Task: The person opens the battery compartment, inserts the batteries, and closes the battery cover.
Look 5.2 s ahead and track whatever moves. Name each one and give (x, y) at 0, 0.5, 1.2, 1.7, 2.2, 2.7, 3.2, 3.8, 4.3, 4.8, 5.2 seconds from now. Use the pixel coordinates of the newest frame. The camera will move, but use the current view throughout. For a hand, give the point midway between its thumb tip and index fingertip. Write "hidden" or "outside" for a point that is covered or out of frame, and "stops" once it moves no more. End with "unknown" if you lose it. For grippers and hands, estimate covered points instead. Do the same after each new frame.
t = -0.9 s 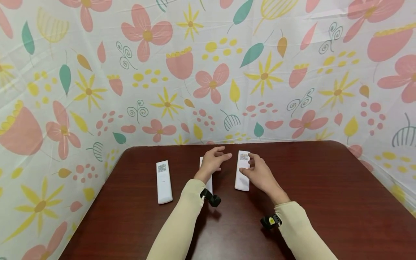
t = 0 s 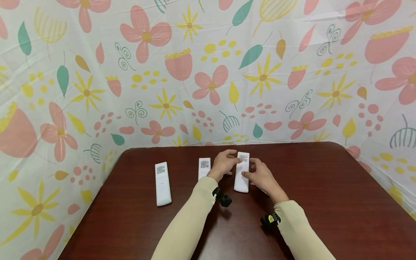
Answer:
white remote control: (242, 172) (242, 171) (242, 170) (241, 166) (239, 166) (236, 169) (237, 168) (237, 169) (237, 169) (234, 167) (233, 166)
left hand: (246, 155) (246, 155) (244, 153) (242, 150) (239, 148) (236, 150) (237, 150) (238, 150) (237, 150) (235, 149) (233, 148)
right hand: (254, 166) (252, 169) (249, 168) (250, 165) (247, 171) (244, 175) (245, 175) (244, 175) (244, 175) (244, 172) (243, 171)

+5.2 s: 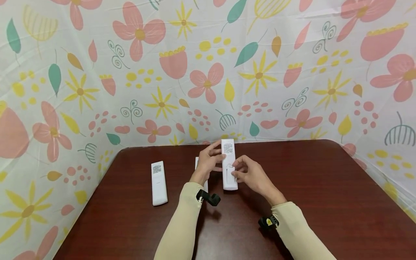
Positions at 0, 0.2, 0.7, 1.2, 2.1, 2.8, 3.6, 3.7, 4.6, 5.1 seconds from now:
white battery cover: (231, 175) (232, 174) (239, 168) (251, 162) (268, 167) (272, 173) (274, 175) stops
right hand: (239, 169) (239, 168) (246, 162) (260, 157) (275, 161) (279, 168) (281, 171) (281, 171) (275, 170) (269, 177)

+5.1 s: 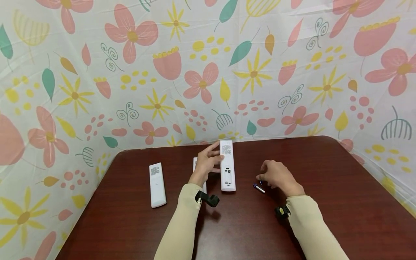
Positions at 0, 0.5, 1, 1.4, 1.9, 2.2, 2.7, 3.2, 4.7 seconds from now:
blue and silver battery: (261, 181) (259, 178) (255, 169) (247, 171) (236, 173) (235, 173) (232, 174) (231, 175) (231, 171)
right hand: (267, 176) (265, 176) (259, 167) (252, 167) (242, 171) (240, 173) (238, 175) (237, 175) (240, 164)

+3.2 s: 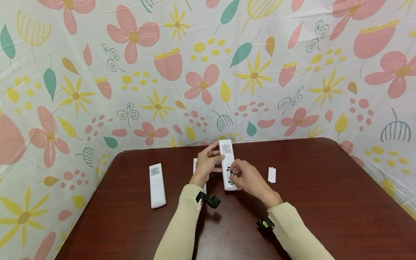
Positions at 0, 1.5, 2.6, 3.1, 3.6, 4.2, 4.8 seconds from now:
right hand: (237, 176) (240, 165) (240, 165) (241, 165) (241, 165) (250, 173) (261, 187)

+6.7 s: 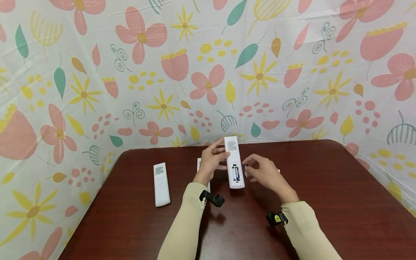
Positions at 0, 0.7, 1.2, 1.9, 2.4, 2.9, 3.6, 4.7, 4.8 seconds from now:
blue and silver battery: (246, 171) (236, 170) (235, 173) (235, 172) (235, 173) stops
right hand: (251, 166) (243, 164) (240, 168) (246, 153) (244, 153) (244, 154) stops

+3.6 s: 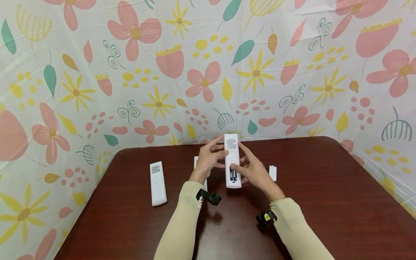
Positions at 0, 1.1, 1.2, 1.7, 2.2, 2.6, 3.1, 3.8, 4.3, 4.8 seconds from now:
right hand: (241, 153) (243, 155) (242, 155) (252, 157) (267, 163) (275, 166) (277, 172) (278, 170) (276, 169) (271, 165)

